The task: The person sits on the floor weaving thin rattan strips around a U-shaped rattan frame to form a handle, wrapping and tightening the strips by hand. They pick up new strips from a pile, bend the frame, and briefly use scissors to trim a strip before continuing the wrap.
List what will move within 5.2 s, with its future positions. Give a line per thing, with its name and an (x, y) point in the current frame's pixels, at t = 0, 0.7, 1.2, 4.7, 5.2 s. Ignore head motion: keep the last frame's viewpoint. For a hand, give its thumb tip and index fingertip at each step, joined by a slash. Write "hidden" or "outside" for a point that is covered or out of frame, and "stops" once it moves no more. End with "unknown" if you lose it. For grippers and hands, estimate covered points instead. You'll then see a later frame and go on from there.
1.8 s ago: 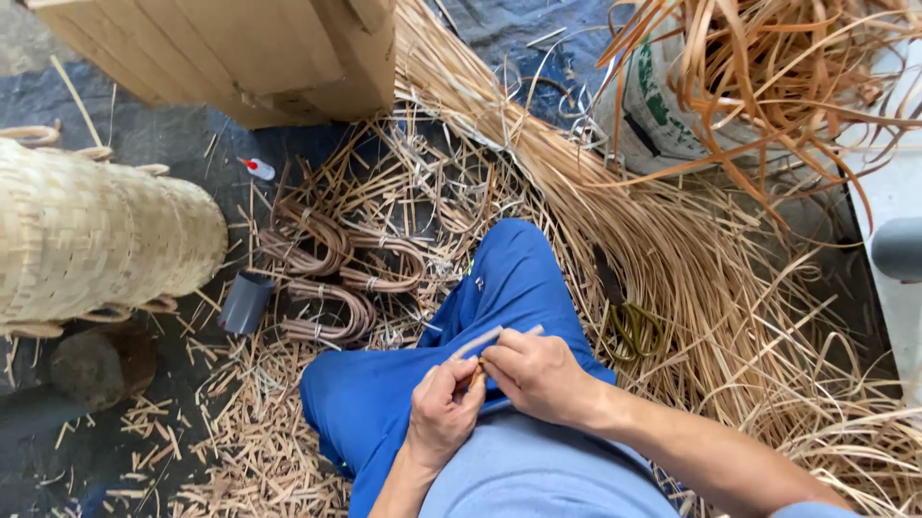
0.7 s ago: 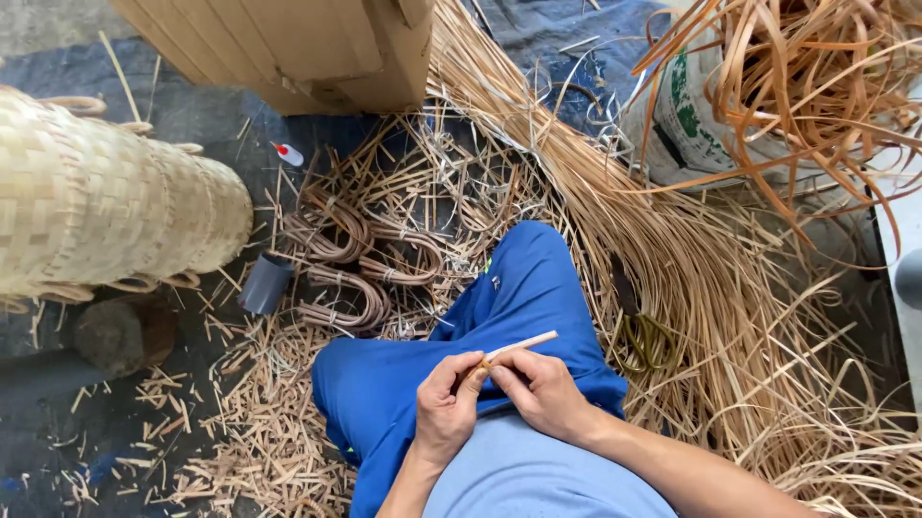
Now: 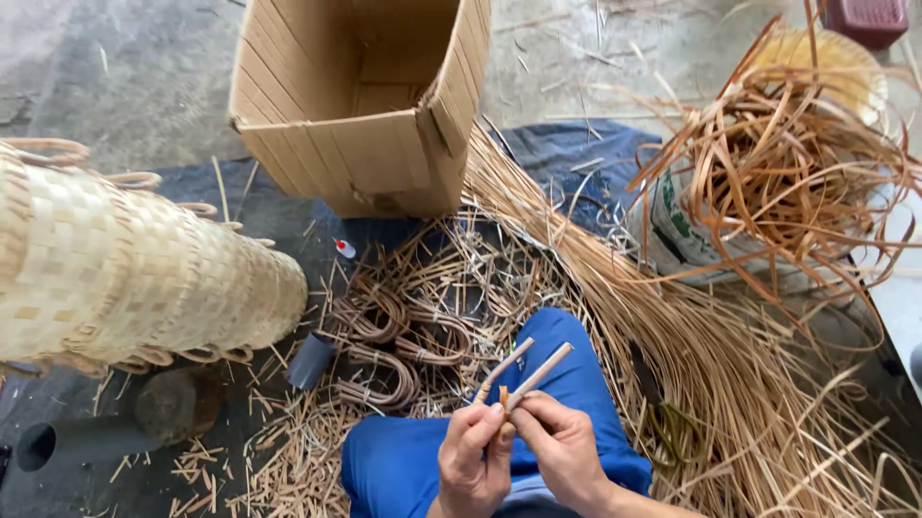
wrapped U-shaped rattan handle: (506, 399) (485, 478) outside hidden hidden
left hand: (509, 428)/(500, 413) (470, 485)/(465, 456) outside/(437, 512) unknown
right hand: (516, 415)/(504, 408) (493, 453)/(491, 475) outside unknown

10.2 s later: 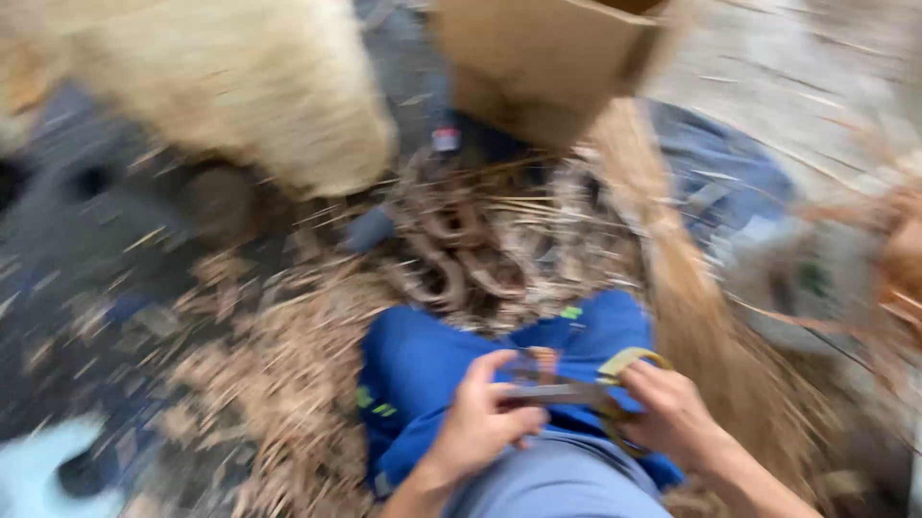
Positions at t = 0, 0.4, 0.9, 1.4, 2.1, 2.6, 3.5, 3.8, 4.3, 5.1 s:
yellow-handled scissors: (594, 393) (610, 381) (706, 403) hidden hidden hidden hidden hidden hidden hidden
bare U-shaped rattan frame: hidden hidden hidden hidden hidden hidden (538, 305) (554, 355) (550, 372) (522, 363)
long thin orange rattan strip: hidden hidden hidden hidden hidden hidden (542, 247) (616, 230) (588, 250) (542, 319)
left hand: (541, 414)/(518, 355) (549, 402)/(525, 354) (307, 399)/(303, 373) (352, 356)/(346, 345) (436, 332)/(433, 323) (436, 334)/(433, 326) (555, 330)/(554, 312) (530, 341)/(534, 322) (493, 343)/(498, 342) (509, 331)/(519, 327)
right hand: (614, 405)/(620, 381) (608, 398)/(622, 362) (685, 396)/(713, 392) (672, 415)/(676, 413) (544, 286)/(546, 290) (570, 285)/(578, 280) (559, 361)/(552, 351) (651, 357)/(636, 341) (607, 356)/(597, 352) (585, 399)/(579, 390)

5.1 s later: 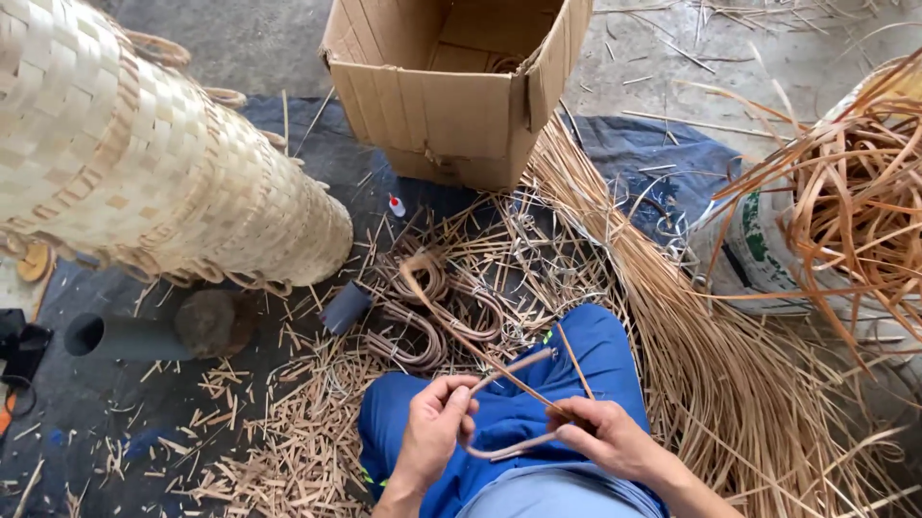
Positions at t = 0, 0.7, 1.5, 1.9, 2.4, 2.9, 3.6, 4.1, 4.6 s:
bare U-shaped rattan frame: (490, 417) (424, 387) (447, 404) (459, 412) (462, 431) (452, 413) (445, 461) (431, 472) (389, 472)
long thin orange rattan strip: (497, 367) (486, 381) (420, 381) (383, 381) (375, 378) (465, 391) (484, 439) (468, 427) (429, 439)
left hand: (466, 392)/(477, 383) (382, 367)/(393, 365) unknown
right hand: (559, 432)/(552, 424) (651, 418)/(650, 409) (787, 394)/(789, 380) (515, 423)/(506, 372) (483, 429)/(458, 387) (511, 401)/(518, 390) (605, 414)/(605, 408) (581, 417)/(575, 401) (585, 443)/(590, 445)

